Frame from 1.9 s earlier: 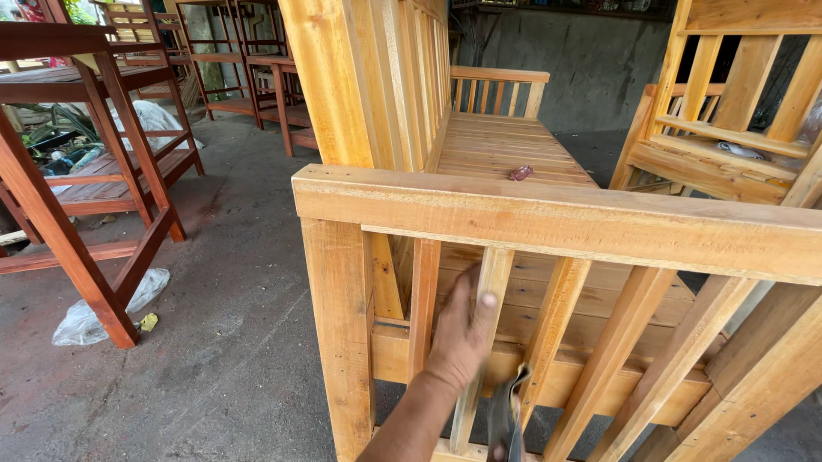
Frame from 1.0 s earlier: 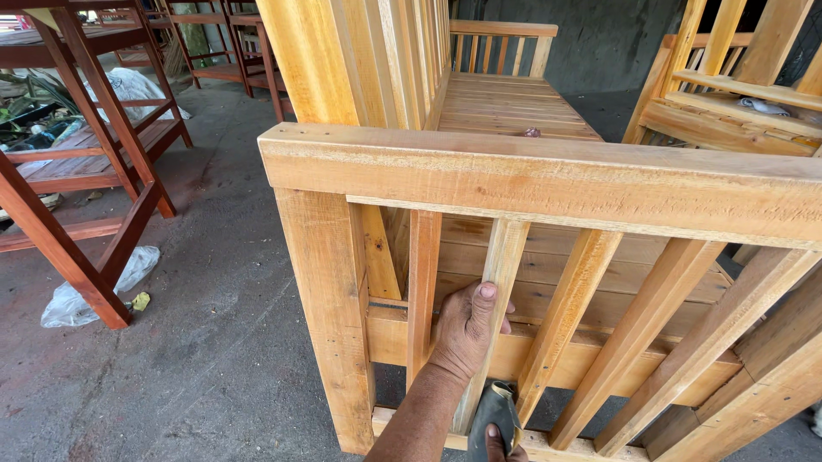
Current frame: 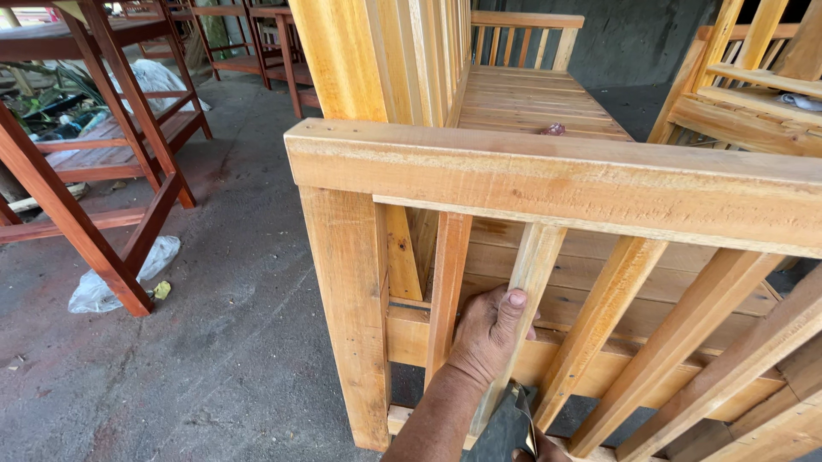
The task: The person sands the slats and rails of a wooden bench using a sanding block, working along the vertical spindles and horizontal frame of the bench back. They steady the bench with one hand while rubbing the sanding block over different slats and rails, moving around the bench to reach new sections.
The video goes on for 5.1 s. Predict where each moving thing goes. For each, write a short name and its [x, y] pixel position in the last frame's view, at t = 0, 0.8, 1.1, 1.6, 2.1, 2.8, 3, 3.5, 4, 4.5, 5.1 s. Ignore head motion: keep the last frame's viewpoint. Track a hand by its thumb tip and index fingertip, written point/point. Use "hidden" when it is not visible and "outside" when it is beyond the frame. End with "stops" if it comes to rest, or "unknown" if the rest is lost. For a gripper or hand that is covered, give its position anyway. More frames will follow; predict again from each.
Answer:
folded dark gray sandpaper pad: [506, 426] [508, 415] [511, 425] [511, 417] [507, 415] [511, 421] [512, 423] [502, 391] [495, 333] [473, 295] [462, 297]
left hand: [516, 289]/[530, 316] [515, 291]/[531, 318] [514, 292]/[531, 319] [513, 290]/[531, 317] [513, 290]/[531, 318] [511, 284]/[529, 312] [519, 292]/[519, 299] [451, 335]/[454, 353] [427, 274]/[424, 257] [459, 237]/[453, 203] [451, 239]/[451, 216]
right hand: [514, 406]/[524, 384] [498, 387]/[497, 386] [511, 389]/[511, 385] [512, 389]/[510, 383] [498, 395]/[499, 393] [525, 393]/[523, 393] [536, 395]/[534, 391] [537, 384]/[530, 371] [490, 360]/[495, 326] [467, 323]/[482, 279] [442, 308]/[467, 263]

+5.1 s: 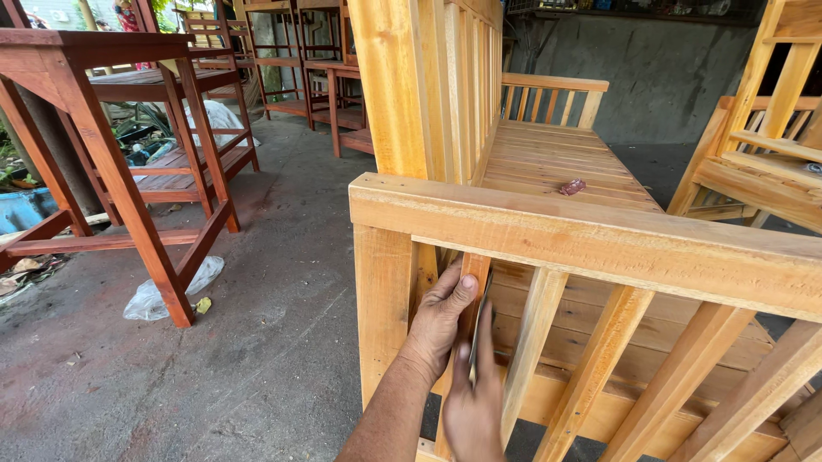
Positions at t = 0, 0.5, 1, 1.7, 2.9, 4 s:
folded dark gray sandpaper pad: [479, 331] [485, 345] [504, 309] [507, 349] [494, 376] [475, 453]
left hand: [472, 276]/[473, 256] [476, 276]/[473, 256] [474, 269]/[448, 244] [476, 279]/[450, 245] [457, 292]/[484, 307] [456, 296]/[491, 338]
right hand: [460, 339]/[485, 301] [464, 350]/[488, 314] [499, 302]/[505, 308] [490, 342]/[504, 316] [478, 388]/[481, 369] [466, 449]/[470, 423]

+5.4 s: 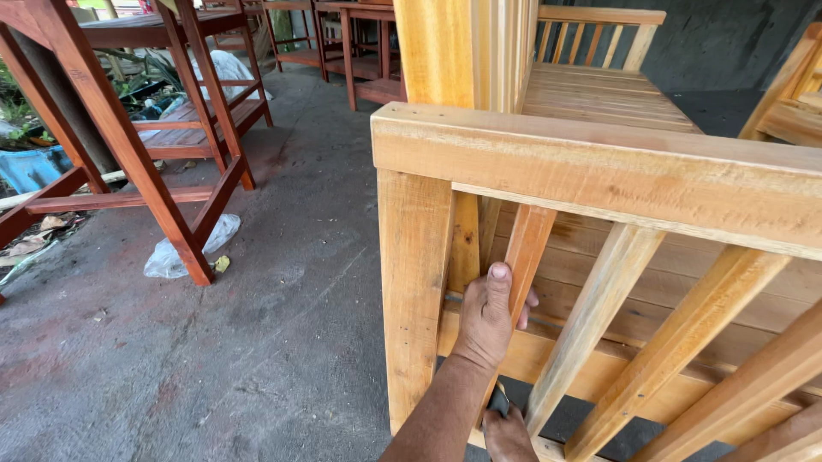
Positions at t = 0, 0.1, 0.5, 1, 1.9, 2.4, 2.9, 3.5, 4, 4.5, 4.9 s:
folded dark gray sandpaper pad: [498, 403] [504, 413] [503, 409] [500, 409] [495, 396] [495, 402] [497, 411] [578, 397] [477, 360] [483, 282] [487, 296]
left hand: [492, 266]/[527, 304] [493, 265]/[528, 306] [492, 264]/[527, 305] [488, 266]/[525, 300] [488, 265]/[521, 301] [487, 264]/[522, 298] [485, 265]/[518, 299] [568, 405]/[537, 330] [504, 386]/[477, 334] [521, 302]/[494, 253] [531, 318]/[507, 265]
right hand: [487, 404]/[487, 405] [492, 402]/[490, 401] [492, 407]/[487, 402] [490, 405]/[490, 391] [487, 407]/[480, 386] [480, 404]/[476, 387] [478, 406]/[476, 394] [562, 419]/[566, 414] [802, 197]/[793, 196] [741, 167]/[745, 182] [763, 162]/[767, 179]

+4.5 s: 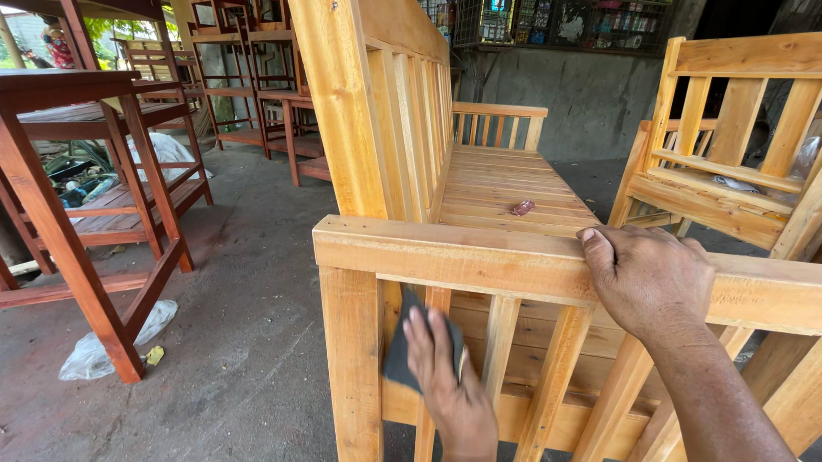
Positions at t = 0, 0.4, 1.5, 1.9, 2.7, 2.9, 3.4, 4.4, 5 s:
folded dark gray sandpaper pad: [419, 344] [424, 357] [372, 327] [351, 319] [407, 325] [419, 335] [440, 334] [459, 339] [486, 292]
left hand: [452, 358]/[425, 318] [463, 372]/[437, 326] [358, 293]/[378, 285] [357, 287]/[357, 273] [429, 293]/[397, 281] [443, 313]/[410, 307] [467, 322]/[437, 306] [485, 316]/[457, 305] [509, 299]/[477, 252]
right hand: [589, 238]/[598, 247] [598, 235]/[608, 245] [595, 246]/[610, 276] [584, 255]/[606, 287] [593, 253]/[617, 289] [596, 258]/[617, 291] [593, 253]/[618, 285] [565, 257]/[583, 278] [574, 256]/[576, 280]

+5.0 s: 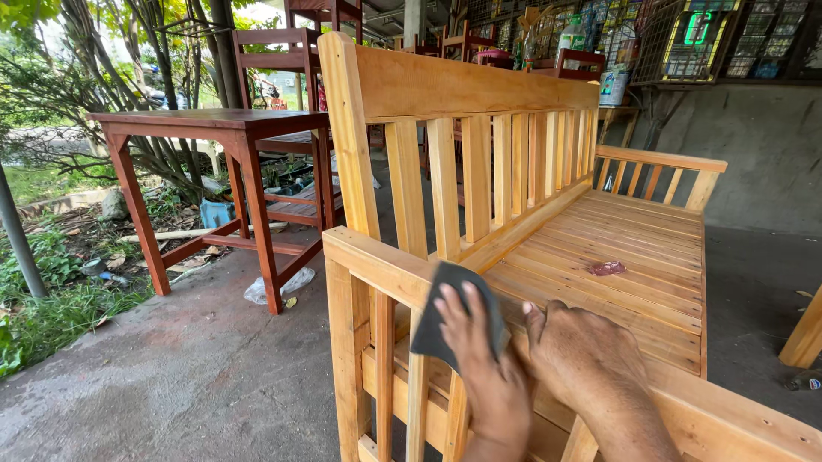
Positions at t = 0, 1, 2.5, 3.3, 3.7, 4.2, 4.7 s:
folded dark gray sandpaper pad: [455, 314] [538, 362] [443, 351] [492, 373] [475, 353] [479, 365] [548, 410]
left hand: [480, 330]/[453, 279] [569, 399]/[559, 340] [448, 324]/[450, 312] [506, 343]/[484, 321] [496, 354]/[514, 356] [523, 364]/[477, 336] [561, 399]/[533, 376]
right hand: [535, 307]/[554, 336] [631, 339]/[639, 369] [609, 330]/[627, 363] [613, 330]/[625, 352] [608, 329]/[627, 357] [603, 329]/[627, 369] [600, 333]/[621, 367]

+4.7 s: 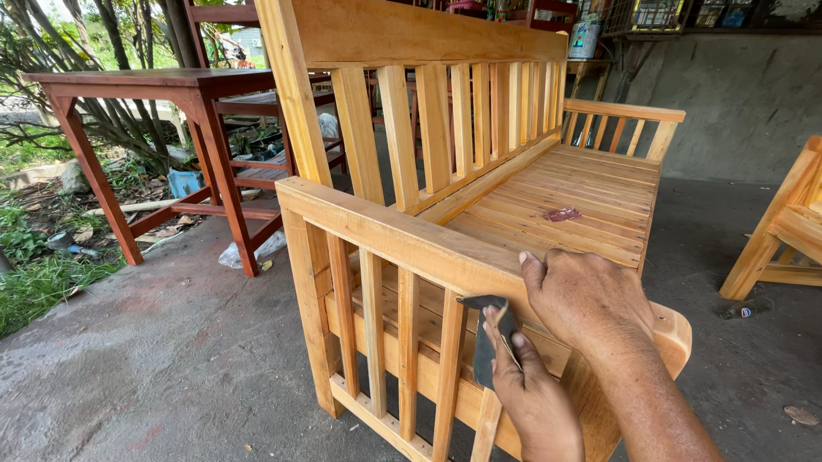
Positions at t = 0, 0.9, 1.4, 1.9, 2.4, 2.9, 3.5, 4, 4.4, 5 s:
folded dark gray sandpaper pad: [492, 334] [543, 358] [326, 330] [337, 342] [358, 305] [360, 267] [358, 314] [354, 350] [354, 341] [352, 400]
left hand: [502, 322]/[481, 307] [580, 376]/[553, 343] [343, 339]/[322, 309] [353, 331]/[332, 320] [389, 307]/[369, 282] [389, 294]/[373, 265] [385, 322]/[367, 298] [368, 347]/[348, 332] [370, 346]/[351, 332] [363, 388]/[382, 401]
right hand: [531, 259]/[553, 291] [534, 260]/[546, 283] [542, 266]/[557, 285] [439, 250]/[468, 235] [408, 246]/[439, 212] [429, 322]/[441, 307] [426, 327]/[430, 339] [415, 324]/[419, 337] [416, 326]/[421, 339] [419, 327]/[425, 341]

